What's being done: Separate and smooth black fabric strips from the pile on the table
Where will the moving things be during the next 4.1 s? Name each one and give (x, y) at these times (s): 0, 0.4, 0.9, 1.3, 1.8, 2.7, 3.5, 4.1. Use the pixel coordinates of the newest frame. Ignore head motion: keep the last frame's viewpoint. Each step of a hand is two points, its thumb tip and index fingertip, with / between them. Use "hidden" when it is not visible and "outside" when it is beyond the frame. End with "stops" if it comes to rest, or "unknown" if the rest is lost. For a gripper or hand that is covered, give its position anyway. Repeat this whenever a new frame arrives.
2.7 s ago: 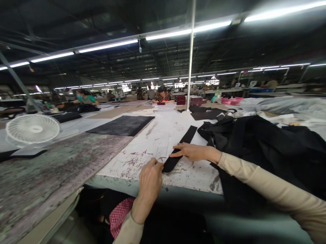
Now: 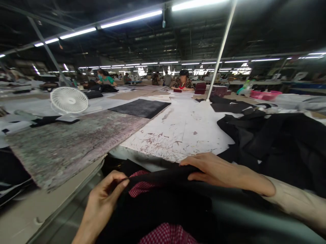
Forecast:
black fabric strip: (160, 177) (135, 216) (136, 210) hidden hidden hidden hidden hidden
bundle of black fabric strips: (163, 209) (163, 209) (133, 218) (135, 217) (134, 218) (127, 213) (91, 200) (44, 231)
left hand: (128, 181)/(123, 183) (88, 221)/(88, 219) (126, 235)/outside (141, 225)/(144, 233) (141, 221)/(142, 228) (135, 193)/(140, 190) unknown
right hand: (190, 176)/(182, 167) (184, 203)/(170, 199) (152, 208)/(151, 184) (155, 214)/(152, 191) (152, 216)/(147, 209) (142, 203)/(137, 187) (125, 194)/(114, 194) (111, 208)/(103, 196)

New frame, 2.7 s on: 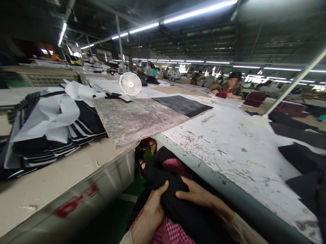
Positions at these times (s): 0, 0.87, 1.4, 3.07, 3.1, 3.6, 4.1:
bundle of black fabric strips: (172, 197) (146, 170) (132, 178) (112, 231) (112, 230) (108, 218) (99, 229)
right hand: (178, 194)/(170, 177) (162, 178)/(152, 173) (157, 184)/(152, 171) (154, 185)/(139, 170) (153, 184)/(139, 170) (160, 185)/(162, 197) (161, 209)/(166, 212)

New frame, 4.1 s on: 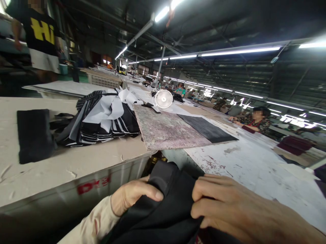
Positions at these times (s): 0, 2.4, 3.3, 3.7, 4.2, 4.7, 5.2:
bundle of black fabric strips: (168, 203) (155, 196) (167, 204) (164, 195) (165, 198) (167, 206) (168, 199)
left hand: (160, 199)/(168, 183) (153, 174)/(151, 162) (168, 186)/(167, 175) (156, 176)/(154, 169) (157, 175)/(154, 168) (177, 193)/(179, 173) (167, 183)/(165, 171)
right hand: (198, 216)/(199, 221) (206, 191)/(196, 196) (201, 189)/(194, 201) (208, 195)/(194, 197) (212, 193)/(198, 196) (195, 188)/(188, 192) (199, 192)/(188, 192)

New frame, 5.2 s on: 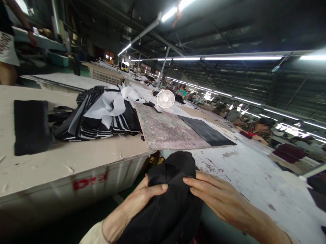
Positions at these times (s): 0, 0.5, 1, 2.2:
bundle of black fabric strips: (171, 200) (175, 202) (176, 197) (199, 193)
black fabric strip: hidden (227, 200) (244, 153) hidden
left hand: (169, 184)/(167, 171) (175, 186)/(166, 169) (182, 188)/(185, 189) (200, 188)/(190, 177)
right hand: (203, 195)/(191, 194) (203, 184)/(194, 177) (240, 139)/(233, 142) (226, 173)/(227, 183)

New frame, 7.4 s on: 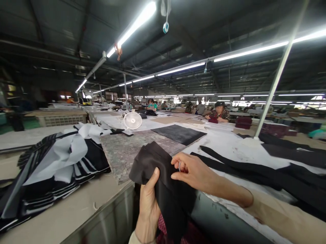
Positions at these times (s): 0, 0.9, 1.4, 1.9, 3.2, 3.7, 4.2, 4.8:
bundle of black fabric strips: (166, 183) (164, 187) (166, 187) (188, 189) (177, 183) (175, 183) (177, 186) (173, 184)
black fabric strip: hidden hidden (200, 144) (248, 152) (208, 163) (195, 140) hidden hidden
left hand: (160, 170)/(156, 161) (161, 171)/(158, 163) (164, 172)/(162, 165) (188, 179)/(182, 170) (179, 176)/(175, 168) (175, 177)/(172, 169) (175, 174)/(172, 167) (169, 172)/(163, 163)
right hand: (174, 174)/(172, 165) (172, 167)/(160, 169) (215, 108)/(214, 109) (222, 121)/(224, 124) (206, 150)/(202, 152) (196, 134)/(193, 134) unknown

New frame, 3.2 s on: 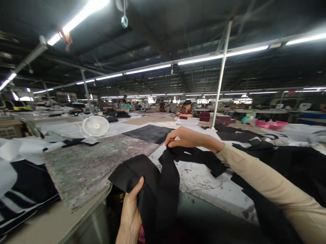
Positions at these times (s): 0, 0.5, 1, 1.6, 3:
bundle of black fabric strips: (145, 186) (144, 188) (145, 190) (139, 190) (137, 188)
black fabric strip: (171, 159) (160, 139) hidden hidden hidden
left hand: (146, 179)/(143, 172) (143, 181)/(140, 173) (142, 178)/(140, 172) (134, 179)/(129, 170) (127, 178)/(128, 170)
right hand: (168, 148)/(165, 150) (160, 133)/(158, 134) unknown

